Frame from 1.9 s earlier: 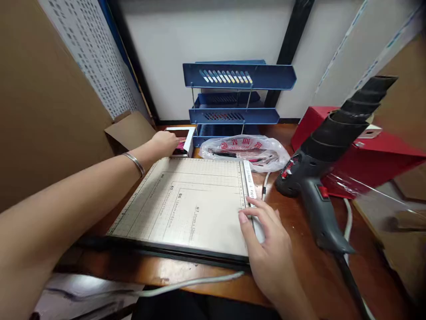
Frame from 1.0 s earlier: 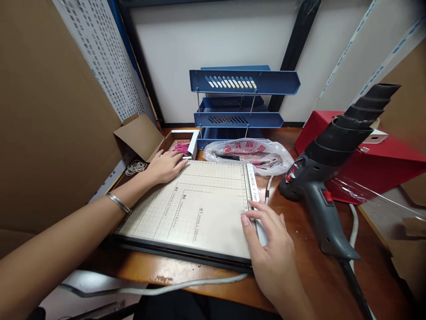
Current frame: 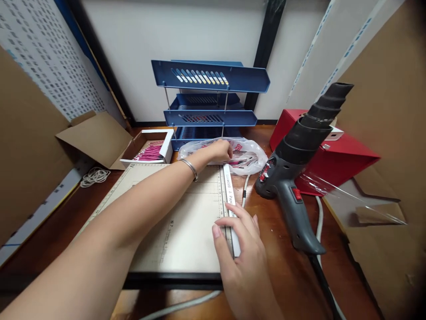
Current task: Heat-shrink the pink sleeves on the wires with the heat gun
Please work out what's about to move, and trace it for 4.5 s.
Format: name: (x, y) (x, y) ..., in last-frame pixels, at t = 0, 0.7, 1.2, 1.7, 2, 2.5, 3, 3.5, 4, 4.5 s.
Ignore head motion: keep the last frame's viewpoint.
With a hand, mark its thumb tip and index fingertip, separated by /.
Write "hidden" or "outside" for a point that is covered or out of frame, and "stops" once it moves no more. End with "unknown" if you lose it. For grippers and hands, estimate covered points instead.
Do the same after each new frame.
bunch of pink wires with black ends: hidden hidden (223, 154) (207, 206) (205, 209) (205, 209) (205, 209) (205, 209) (208, 209) (203, 204)
left hand: (228, 161)/(230, 161) (231, 165)/(229, 161) (218, 159)/(218, 160) (205, 209)/(209, 206) (216, 170)/(217, 171) (234, 167)/(238, 164) (237, 152)/(237, 151) (200, 200)/(203, 203) (203, 205)/(205, 209) (221, 161)/(220, 164)
right hand: (217, 231)/(213, 230) (218, 232)/(214, 230) (220, 228)/(217, 223) (224, 227)/(226, 210) (222, 227)/(222, 225) (220, 230)/(219, 236) (232, 227)/(240, 208) (230, 228)/(236, 208) (228, 225)/(235, 209) (227, 228)/(232, 211)

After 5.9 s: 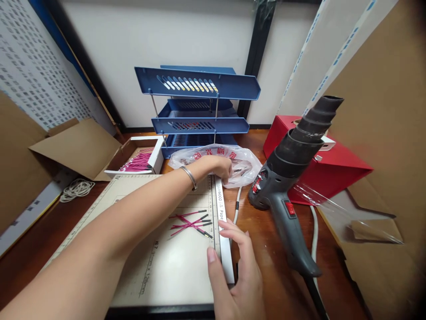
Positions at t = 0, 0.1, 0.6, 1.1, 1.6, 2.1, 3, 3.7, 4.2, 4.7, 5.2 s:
bunch of pink wires with black ends: (190, 224) (190, 224) (190, 224) (190, 224) (189, 228) (194, 235) (197, 258) (194, 253) (194, 254) (194, 254) (190, 258)
left hand: (225, 184)/(226, 182) (225, 184)/(226, 182) (228, 177)/(229, 177) (211, 163)/(219, 162) (191, 232)/(194, 214) (199, 251)/(199, 223) (206, 281)/(206, 247) (214, 291)/(214, 246) (216, 291)/(215, 246) (212, 275)/(213, 237) (220, 289)/(223, 246)
right hand: (218, 250)/(221, 234) (217, 250)/(219, 235) (217, 251)/(218, 237) (216, 252)/(219, 237) (218, 249)/(219, 234) (223, 248)/(219, 230) (220, 251)/(213, 241) (224, 252)/(219, 244) (230, 258)/(223, 239) (225, 257)/(217, 247) (230, 261)/(226, 233)

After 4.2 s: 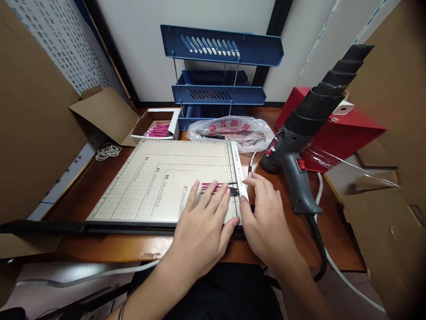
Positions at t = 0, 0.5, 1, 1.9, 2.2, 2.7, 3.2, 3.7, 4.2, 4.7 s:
bunch of pink wires with black ends: (219, 188) (218, 189) (215, 192) (228, 195) (228, 195) (228, 195) (227, 197) (228, 196) (218, 196) (207, 196)
left hand: (236, 216)/(233, 190) (231, 207)/(231, 185) (238, 216)/(240, 191) (229, 210)/(228, 186) (233, 214)/(229, 187) (233, 215)/(230, 186) (235, 216)/(230, 186) (234, 216)/(231, 187) (229, 218)/(229, 186) (205, 225)/(213, 198)
right hand: (246, 197)/(240, 185) (242, 198)/(234, 193) (246, 199)/(242, 181) (237, 198)/(233, 192) (237, 192)/(234, 192) (240, 187)/(236, 182) (243, 190)/(237, 171) (235, 192)/(230, 172) (198, 225)/(219, 182) (191, 244)/(215, 190)

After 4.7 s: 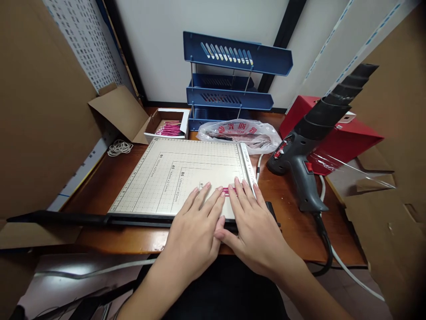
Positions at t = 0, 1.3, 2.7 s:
bunch of pink wires with black ends: (226, 191) hidden (241, 191)
left hand: (222, 219)/(228, 194) (233, 217)/(232, 190) (253, 238)/(240, 192)
right hand: (210, 236)/(228, 187) (214, 228)/(228, 186) (298, 180)/(306, 159)

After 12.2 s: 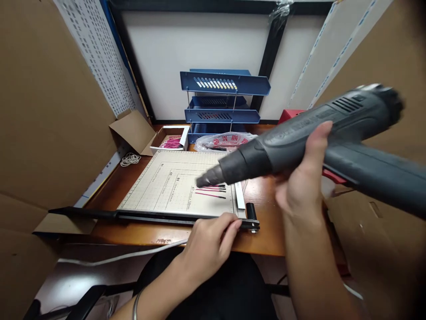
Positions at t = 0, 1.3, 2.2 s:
dark grey heat gun: (319, 138) (280, 147) (283, 146)
left hand: (237, 222)/(240, 228) (208, 199)/(210, 188) (208, 190)/(207, 194)
right hand: (326, 123)/(290, 125) (284, 153)/(276, 139) (272, 148)/(252, 152)

